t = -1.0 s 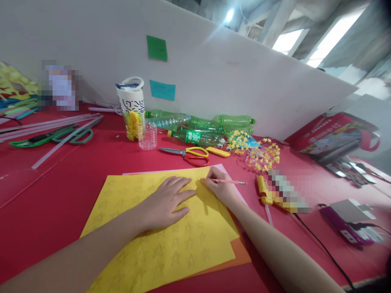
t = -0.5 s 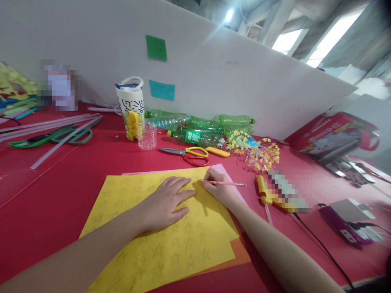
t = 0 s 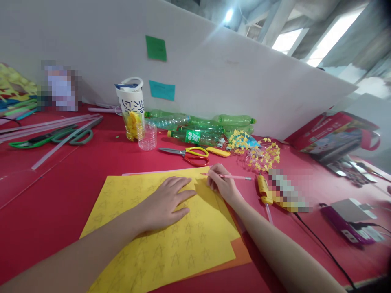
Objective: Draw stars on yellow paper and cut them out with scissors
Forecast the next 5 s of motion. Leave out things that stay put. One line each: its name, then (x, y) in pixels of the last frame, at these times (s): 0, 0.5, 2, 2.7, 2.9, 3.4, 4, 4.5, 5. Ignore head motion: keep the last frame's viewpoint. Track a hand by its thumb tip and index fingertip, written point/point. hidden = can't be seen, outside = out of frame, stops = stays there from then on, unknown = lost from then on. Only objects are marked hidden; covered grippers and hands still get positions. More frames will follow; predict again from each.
pink pencil: (228, 177) (227, 181) (227, 181) (227, 182) (225, 183) (223, 184) (228, 182) (228, 185) (225, 187)
right hand: (211, 173)/(212, 178) (207, 183)/(210, 185) (210, 183)/(213, 185) (208, 184)/(212, 186) (207, 184)/(210, 186) (205, 183)/(207, 186) (210, 183)/(213, 185) (209, 184)/(212, 186) (207, 186)/(211, 189)

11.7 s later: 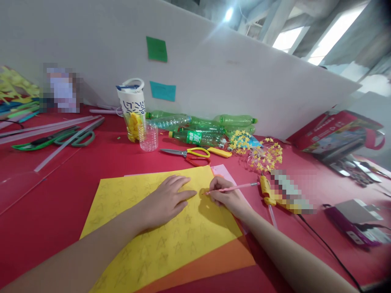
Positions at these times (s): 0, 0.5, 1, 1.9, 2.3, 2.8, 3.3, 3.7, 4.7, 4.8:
pink pencil: (232, 188) (231, 191) (231, 190) (232, 188) (231, 190) (229, 192) (231, 192) (233, 190) (230, 197) (231, 197)
right hand: (211, 193)/(212, 191) (209, 196)/(213, 198) (210, 190)/(213, 194) (212, 194)/(218, 195) (211, 195)/(216, 196) (208, 194)/(212, 196) (211, 194)/(215, 195) (214, 193)/(217, 194) (211, 199)/(214, 200) (211, 199)/(214, 200)

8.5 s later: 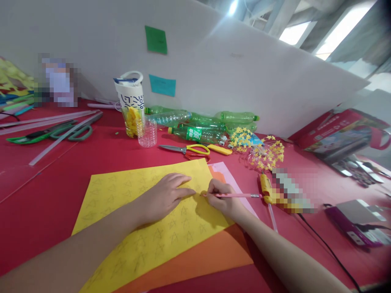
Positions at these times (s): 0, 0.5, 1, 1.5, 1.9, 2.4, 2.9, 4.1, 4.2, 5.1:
pink pencil: (231, 195) (235, 194) (234, 197) (233, 200) (236, 186) (231, 192) (231, 191) (232, 190) (232, 190) (231, 194)
right hand: (211, 196)/(213, 198) (211, 194)/(216, 195) (213, 198)/(216, 200) (211, 201)/(214, 203) (215, 184)/(216, 191) (210, 201)/(212, 201) (209, 198)/(213, 199) (214, 200)/(216, 200) (213, 200)/(216, 200) (208, 199)/(212, 200)

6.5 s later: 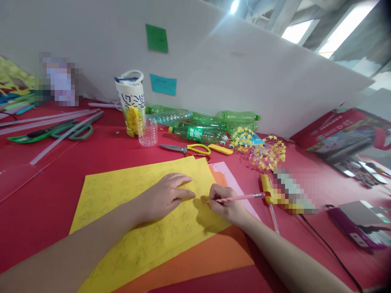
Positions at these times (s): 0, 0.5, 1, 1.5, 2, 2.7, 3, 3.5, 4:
pink pencil: (235, 199) (234, 198) (232, 196) (237, 197) (233, 193) stops

